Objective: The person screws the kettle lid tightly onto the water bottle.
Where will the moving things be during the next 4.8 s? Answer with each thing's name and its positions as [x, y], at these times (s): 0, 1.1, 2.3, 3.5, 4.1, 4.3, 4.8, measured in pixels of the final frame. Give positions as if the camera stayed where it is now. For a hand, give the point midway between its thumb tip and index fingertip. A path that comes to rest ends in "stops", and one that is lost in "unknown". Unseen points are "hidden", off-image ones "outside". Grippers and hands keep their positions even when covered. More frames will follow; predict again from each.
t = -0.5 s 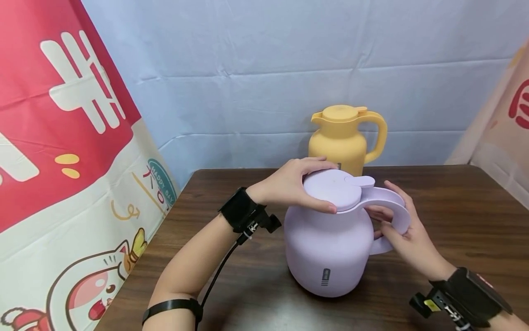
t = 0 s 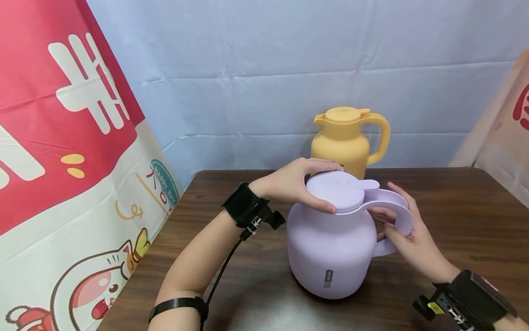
purple kettle: [331, 243] [331, 243] [332, 238] [288, 195] [273, 180] [269, 176] [266, 168]
purple kettle lid: [336, 189] [337, 189] [334, 188] [284, 150] [268, 139] [265, 136] [261, 129]
left hand: [346, 191] [343, 197] [327, 295] [295, 232] unknown
right hand: [393, 205] [396, 205] [347, 298] [313, 229] [295, 206] [291, 201] [284, 190]

